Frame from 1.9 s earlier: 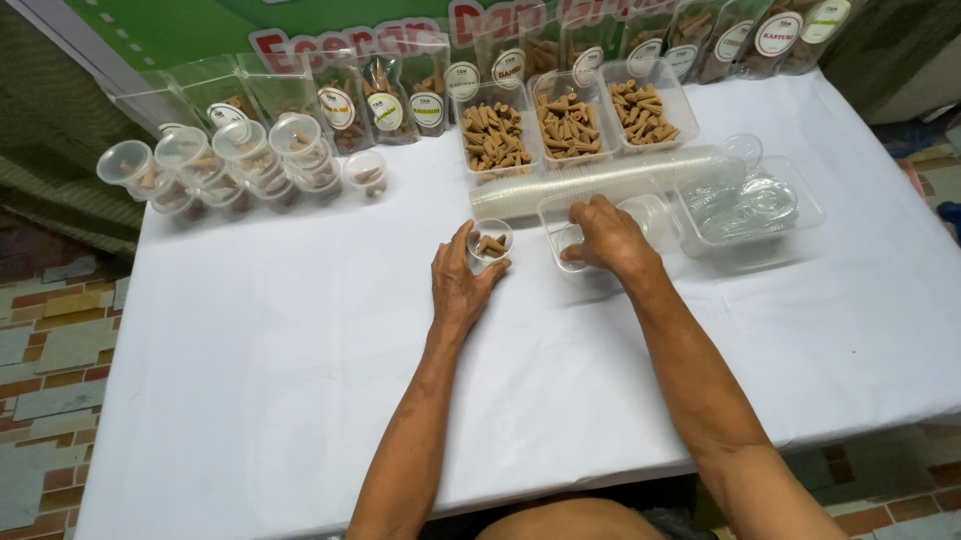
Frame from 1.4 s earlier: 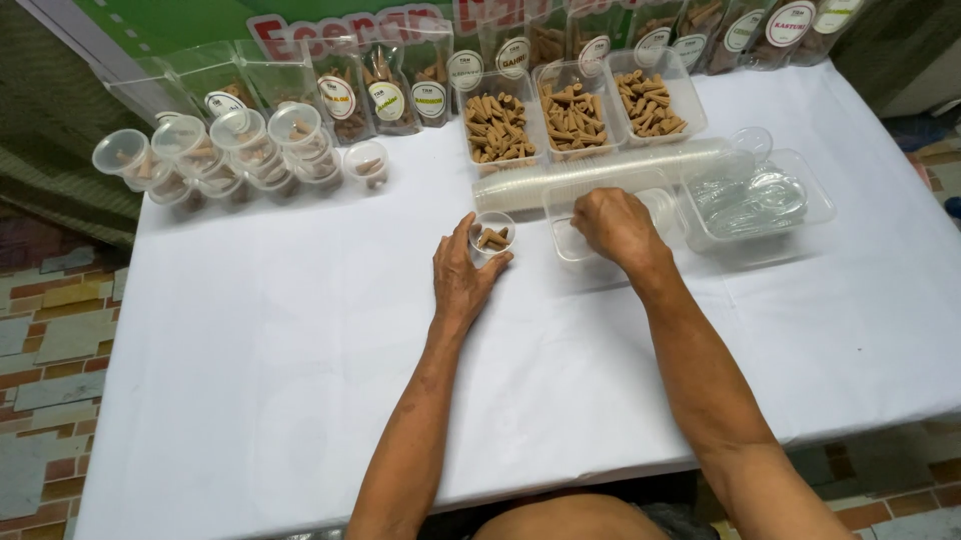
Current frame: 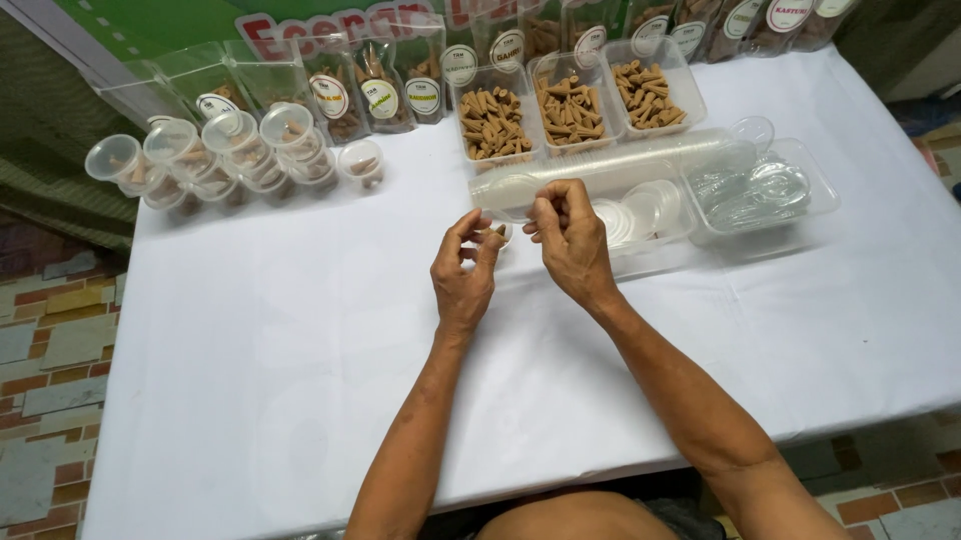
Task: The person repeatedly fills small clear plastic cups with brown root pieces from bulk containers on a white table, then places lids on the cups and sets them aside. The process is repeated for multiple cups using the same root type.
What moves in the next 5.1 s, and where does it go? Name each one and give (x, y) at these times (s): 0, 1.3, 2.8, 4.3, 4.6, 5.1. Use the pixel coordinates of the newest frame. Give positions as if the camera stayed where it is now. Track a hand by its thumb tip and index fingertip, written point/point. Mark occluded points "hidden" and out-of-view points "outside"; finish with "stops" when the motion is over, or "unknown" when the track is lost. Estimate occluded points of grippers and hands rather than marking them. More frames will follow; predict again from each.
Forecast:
round clear plastic lid: (514, 199) (488, 202) stops
left hand: (498, 234)/(480, 211) (479, 221)/(462, 197) stops
right hand: (540, 200)/(539, 200) (509, 201)/(501, 191) (508, 209)/(506, 201) (509, 208)/(511, 196) (505, 215)/(503, 201) (510, 202)/(505, 190)

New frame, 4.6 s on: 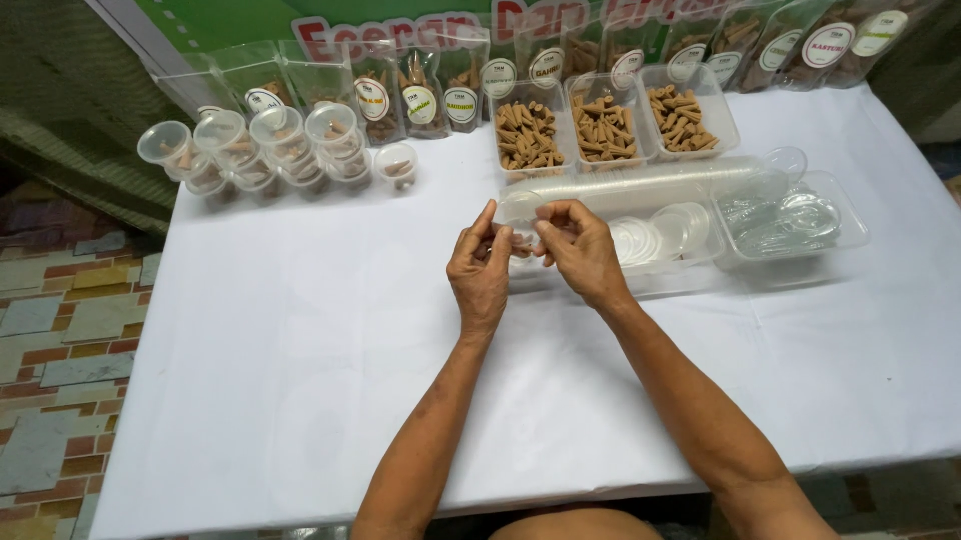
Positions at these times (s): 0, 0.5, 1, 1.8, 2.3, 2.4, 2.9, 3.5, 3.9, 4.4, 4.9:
right hand: (538, 224)/(537, 210) (545, 212)/(540, 200) (543, 213)/(538, 207) (541, 213)/(538, 202) (547, 206)/(542, 197) (542, 214)/(537, 206) stops

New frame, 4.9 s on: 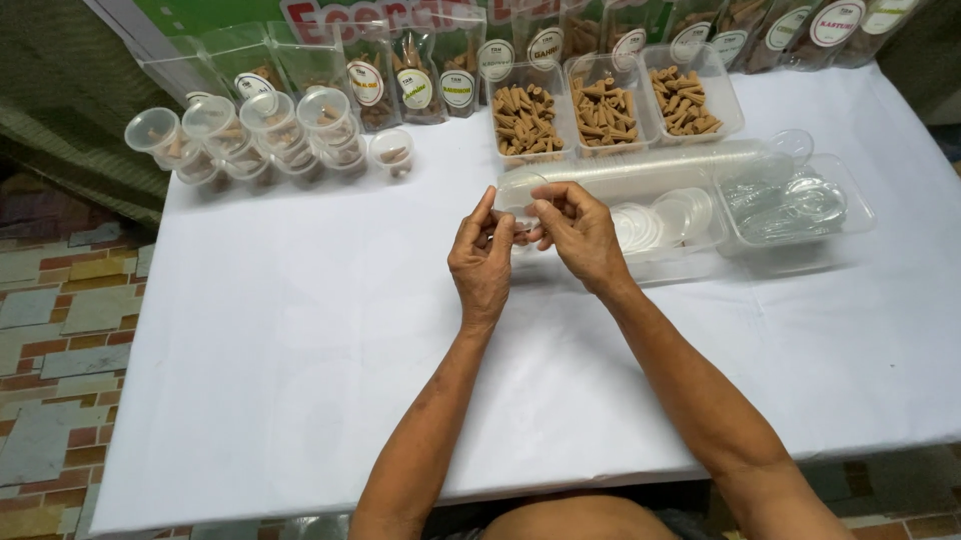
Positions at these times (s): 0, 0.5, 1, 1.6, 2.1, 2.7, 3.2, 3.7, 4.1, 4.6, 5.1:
clear plastic cup with brown root pieces: (521, 229) (521, 229) (505, 215) (519, 208) (521, 209) (509, 240) (519, 221) (518, 208) (524, 205) (520, 209) (520, 215)
round clear plastic lid: (521, 195) (547, 180) (546, 205) (523, 201) (521, 202) (510, 230) (518, 215) (517, 202) (525, 199) (520, 203) (520, 209)
left hand: (508, 220)/(489, 188) (539, 242)/(482, 183) (530, 232)/(480, 187) (541, 233)/(503, 179) (513, 213)/(496, 185) (495, 207)/(506, 219) (499, 207)/(500, 199) (514, 216)/(497, 186) (515, 219)/(500, 202) (514, 218)/(496, 199) (518, 221)/(503, 183)
right hand: (538, 201)/(534, 191) (568, 184)/(565, 182) (547, 208)/(548, 192) (544, 202)/(552, 194) (527, 212)/(540, 185) (515, 227)/(509, 209) (534, 209)/(541, 195) (524, 219)/(541, 188) (532, 212)/(536, 168) (518, 225)/(536, 181) (539, 204)/(541, 190)

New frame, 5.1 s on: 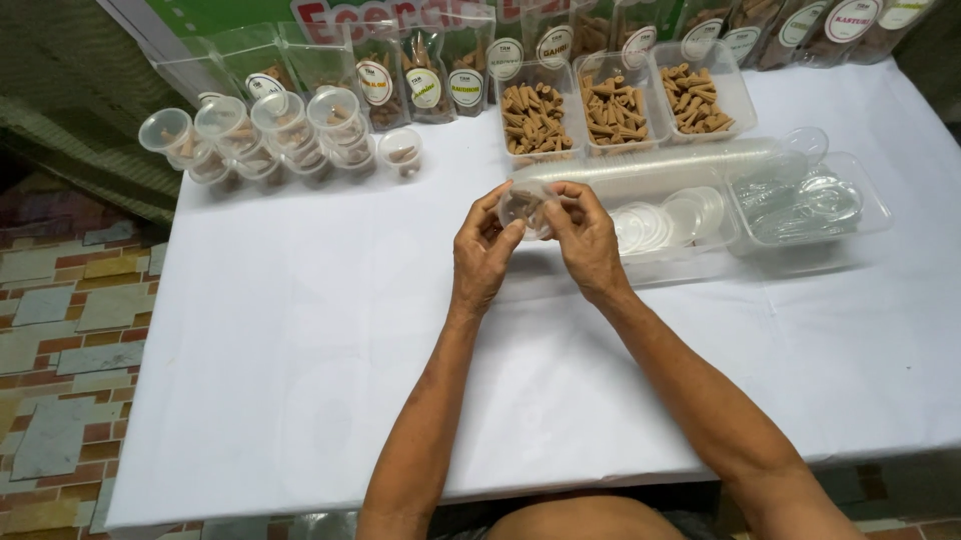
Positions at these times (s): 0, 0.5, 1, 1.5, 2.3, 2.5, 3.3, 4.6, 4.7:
clear plastic cup with brown root pieces: (527, 213) (528, 212) (531, 208) (527, 211) (531, 211) (528, 215) (525, 220) (506, 239) (506, 237)
round clear plastic lid: (527, 207) (528, 206) (531, 201) (527, 207) (531, 205) (528, 209) (525, 215) (506, 235) (506, 233)
left hand: (525, 219)/(510, 181) (522, 215)/(507, 187) (525, 217)/(511, 185) (524, 220)/(507, 183) (524, 221)/(513, 187) (519, 219)/(506, 191) (521, 229)/(504, 200) (508, 261)/(494, 229) (508, 259)/(495, 229)
right hand: (546, 202)/(548, 188) (528, 228)/(552, 192) (545, 204)/(552, 170) (529, 222)/(542, 185) (541, 206)/(547, 176) (528, 230)/(551, 198) (537, 215)/(543, 199) (510, 263)/(519, 227) (509, 263)/(518, 226)

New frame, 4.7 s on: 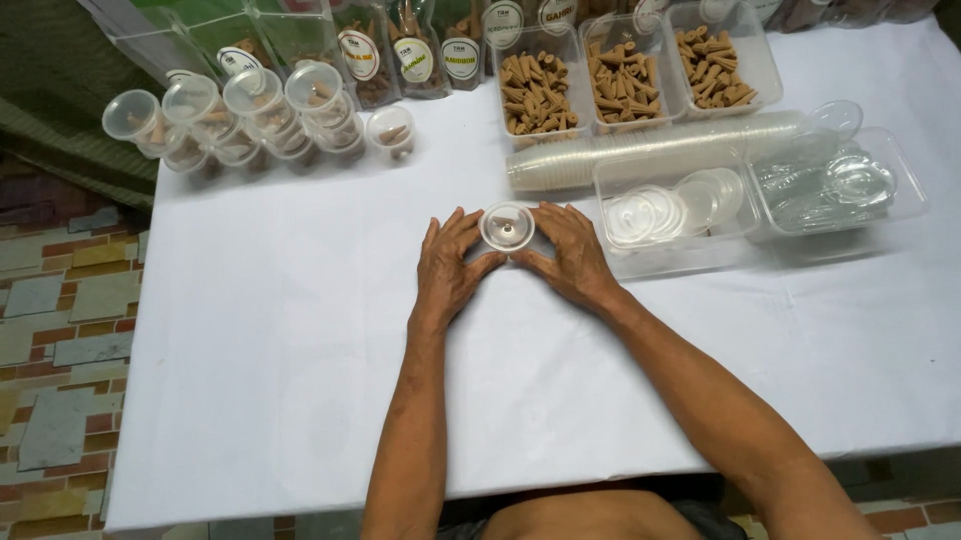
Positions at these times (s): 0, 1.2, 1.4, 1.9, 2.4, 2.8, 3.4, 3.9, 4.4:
clear plastic cup with brown root pieces: (508, 229) (390, 126) stops
round clear plastic lid: (508, 225) (387, 119) stops
left hand: (510, 255)/(495, 222) (390, 156)/(370, 130) (384, 156)/(367, 131) (382, 154)/(362, 133) (381, 153)/(361, 131) (381, 166)/(362, 147) (519, 243)/(516, 236) (517, 253)/(517, 250) (519, 231)/(511, 205)
right hand: (511, 259)/(521, 218) (393, 151)/(399, 114) (388, 148)/(395, 110) (389, 146)/(392, 116) (390, 144)/(390, 113) (409, 164)/(418, 125) (539, 238)/(533, 219) (539, 245)/(538, 234) (532, 235)/(541, 195)

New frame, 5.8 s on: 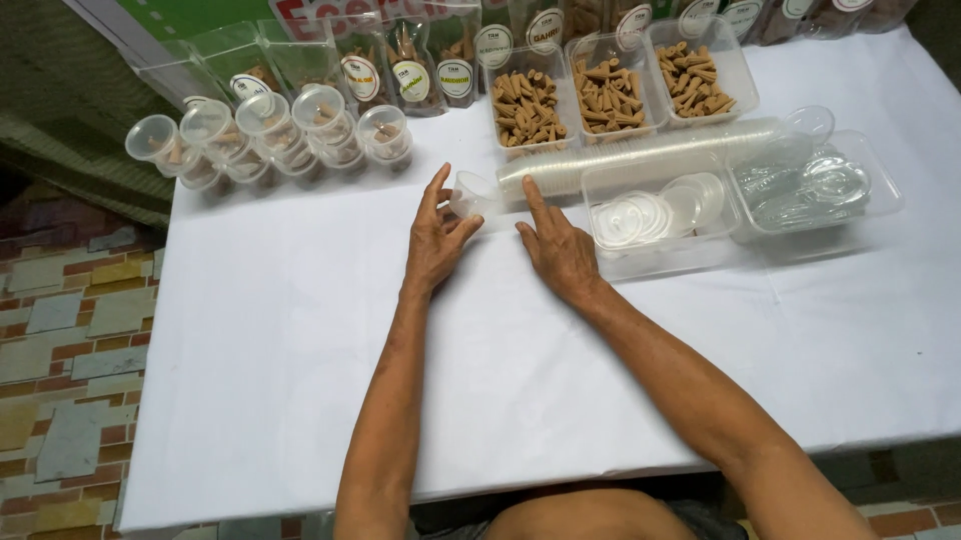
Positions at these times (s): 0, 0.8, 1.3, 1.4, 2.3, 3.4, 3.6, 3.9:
empty clear plastic cup: (473, 197) (508, 232) (507, 228) (506, 229) (555, 155) (657, 111) stops
left hand: (480, 219)/(446, 168) (529, 256)/(497, 203) (525, 257)/(493, 201) (525, 257)/(493, 201) (586, 182)/(541, 126) (679, 141)/(654, 93) stops
right hand: (521, 226)/(525, 177) (521, 244)/(527, 206) (521, 242)/(525, 204) (521, 241)/(525, 204) (596, 160)/(606, 130) (699, 90)/(696, 86) (705, 82)/(699, 73) (685, 86)/(687, 84)

